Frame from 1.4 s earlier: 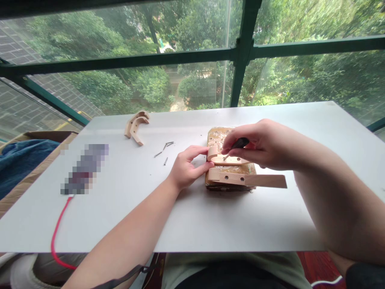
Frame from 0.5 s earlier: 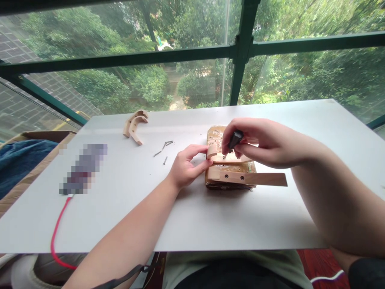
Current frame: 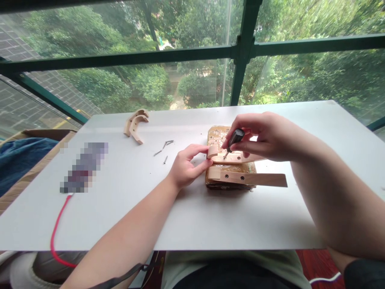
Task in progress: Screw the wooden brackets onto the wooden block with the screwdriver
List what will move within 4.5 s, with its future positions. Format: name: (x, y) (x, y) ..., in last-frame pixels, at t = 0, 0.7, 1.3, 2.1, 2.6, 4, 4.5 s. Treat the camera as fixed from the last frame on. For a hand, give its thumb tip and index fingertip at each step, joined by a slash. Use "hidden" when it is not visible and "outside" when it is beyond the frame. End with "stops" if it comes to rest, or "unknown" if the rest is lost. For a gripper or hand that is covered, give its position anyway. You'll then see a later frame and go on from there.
black-handled screwdriver: (235, 140) (235, 140) (235, 140) (234, 140) (234, 140) (236, 139) (254, 119)
right hand: (232, 148)/(232, 144) (232, 151)/(224, 146) (231, 150)/(231, 145) (239, 151)/(226, 148) (230, 150)/(233, 145) (226, 150)/(243, 143) (242, 120)/(243, 119)

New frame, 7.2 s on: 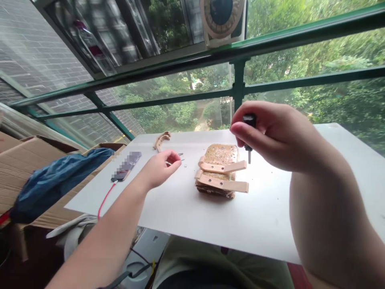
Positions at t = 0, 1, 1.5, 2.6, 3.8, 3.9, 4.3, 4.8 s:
black-handled screwdriver: (249, 131) (268, 129) (270, 127) (252, 130) (226, 146) stops
left hand: (181, 164)/(178, 164) (221, 168)/(220, 170) (223, 168)/(221, 167) (220, 168)/(220, 167) (219, 169)/(221, 166) stops
right hand: (230, 129)/(235, 135) (246, 131)/(249, 132) (244, 135)/(251, 132) (234, 133)/(242, 139) (230, 152)/(227, 149) (230, 152)/(227, 149) (230, 153)/(227, 150) (223, 149)/(229, 147)

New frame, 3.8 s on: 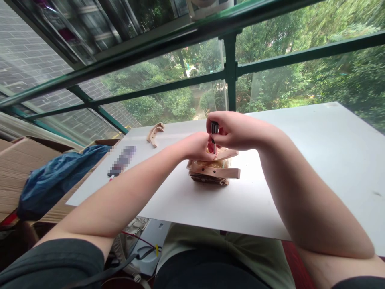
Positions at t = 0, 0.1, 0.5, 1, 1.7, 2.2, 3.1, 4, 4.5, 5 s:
left hand: (211, 157)/(213, 154) (211, 157)/(212, 154) (212, 158)/(213, 155) (213, 158)/(215, 155) (215, 152)/(212, 149) (213, 152)/(212, 149) (215, 144)/(209, 139) (216, 148)/(210, 137) stops
right hand: (218, 139)/(215, 136) (218, 139)/(215, 136) (219, 139)/(215, 136) (212, 136)/(217, 133) (212, 132)/(205, 130) (209, 133)/(207, 131) (207, 132)/(209, 129) (209, 132)/(208, 132) (212, 134)/(201, 131) (211, 134)/(207, 131)

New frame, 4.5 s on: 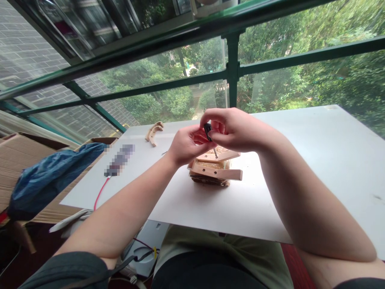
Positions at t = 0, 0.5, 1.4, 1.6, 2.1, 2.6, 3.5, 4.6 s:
right hand: (215, 135)/(203, 132) (214, 135)/(210, 131) (213, 135)/(210, 132) (211, 135)/(211, 132) (212, 134)/(213, 132) (217, 136)/(214, 133) stops

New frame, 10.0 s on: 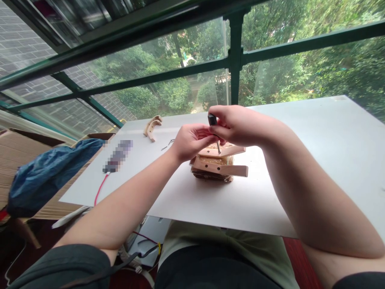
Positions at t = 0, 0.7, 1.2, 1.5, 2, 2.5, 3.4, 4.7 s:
right hand: (215, 130)/(219, 128) (215, 130)/(220, 126) (213, 132)/(205, 124) (216, 131)/(217, 129) (216, 133)/(211, 126) (215, 132)/(220, 127) stops

